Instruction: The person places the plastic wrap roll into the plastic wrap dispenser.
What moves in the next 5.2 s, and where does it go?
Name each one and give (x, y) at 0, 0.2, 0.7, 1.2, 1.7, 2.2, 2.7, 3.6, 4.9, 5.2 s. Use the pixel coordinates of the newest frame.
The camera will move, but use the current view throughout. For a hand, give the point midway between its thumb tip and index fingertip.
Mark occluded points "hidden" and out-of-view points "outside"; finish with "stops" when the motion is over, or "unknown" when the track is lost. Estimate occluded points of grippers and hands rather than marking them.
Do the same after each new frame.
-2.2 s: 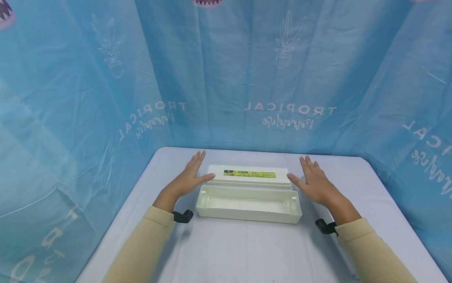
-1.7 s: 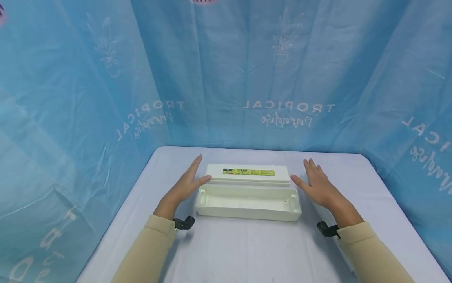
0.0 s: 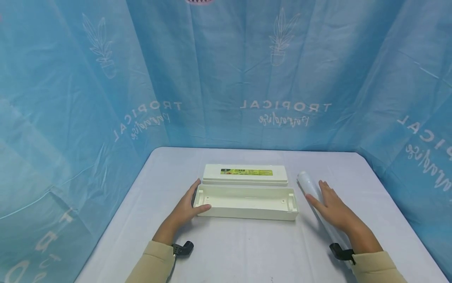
plastic wrap roll: (323, 215) (323, 215) (323, 215) (323, 215) (324, 215) (324, 215) (324, 213) (322, 206) (317, 195) (313, 191)
right hand: (308, 188) (309, 190) (310, 194) (309, 205) (311, 206) (312, 207) (312, 204) (311, 196) (303, 184) (300, 182)

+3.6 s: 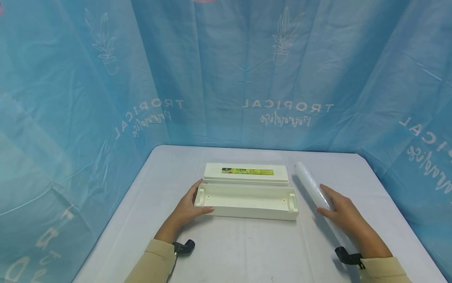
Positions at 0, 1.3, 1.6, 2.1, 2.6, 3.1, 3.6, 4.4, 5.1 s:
plastic wrap roll: (323, 206) (318, 195) (314, 191) (306, 186) (299, 183) (291, 183) (281, 182) (273, 182) (266, 184)
right hand: (312, 197) (305, 185) (301, 182) (294, 179) (287, 177) (279, 178) (269, 178) (262, 179) (255, 183)

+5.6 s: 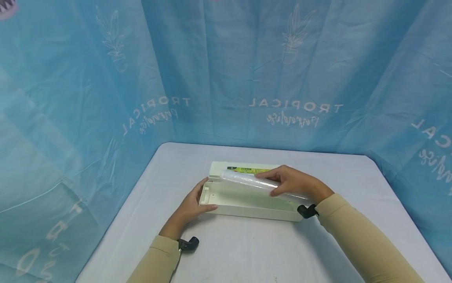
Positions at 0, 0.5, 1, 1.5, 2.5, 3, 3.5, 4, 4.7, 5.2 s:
plastic wrap roll: (267, 186) (261, 190) (256, 192) (253, 194) (250, 198) stops
right hand: (257, 185) (253, 189) (248, 192) (244, 193) (239, 197) (239, 198) (239, 198) (240, 198) (240, 198) (240, 193)

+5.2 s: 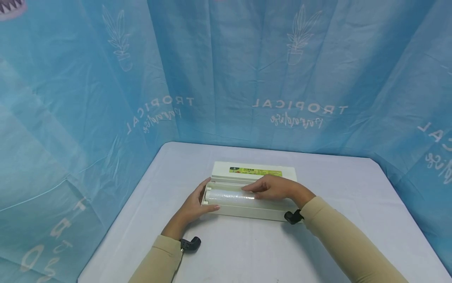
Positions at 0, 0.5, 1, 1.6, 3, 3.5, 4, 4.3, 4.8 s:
right hand: (243, 193) (249, 190) (253, 190) (260, 190) (278, 194) (283, 194) (289, 196) (292, 199) (295, 202)

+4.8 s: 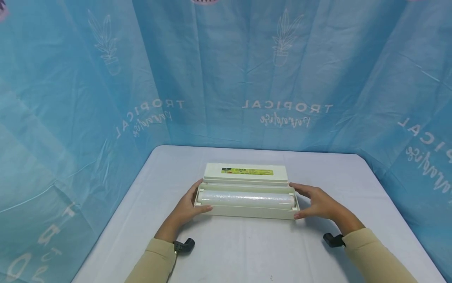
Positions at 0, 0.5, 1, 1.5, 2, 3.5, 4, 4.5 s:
left hand: (204, 191) (203, 192) (204, 192) (201, 187) (203, 167) (211, 171) stops

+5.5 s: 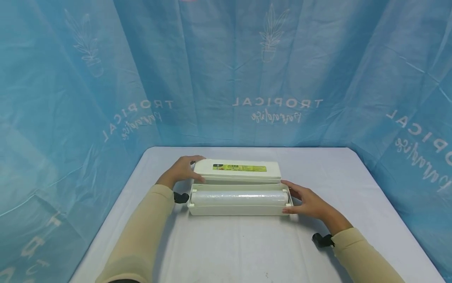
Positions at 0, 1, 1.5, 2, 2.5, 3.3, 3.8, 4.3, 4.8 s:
white dispenser lid with green label: (239, 170) (242, 165) (241, 169) (240, 173) (241, 176) (241, 182) (241, 186) (241, 192) (241, 195)
left hand: (202, 170) (201, 166) (200, 170) (198, 172) (198, 175) (197, 181) (197, 184) (195, 191) (195, 194)
right hand: (276, 195) (276, 195) (275, 195) (276, 195) (281, 179) (273, 181) (273, 185) (274, 191) (273, 192)

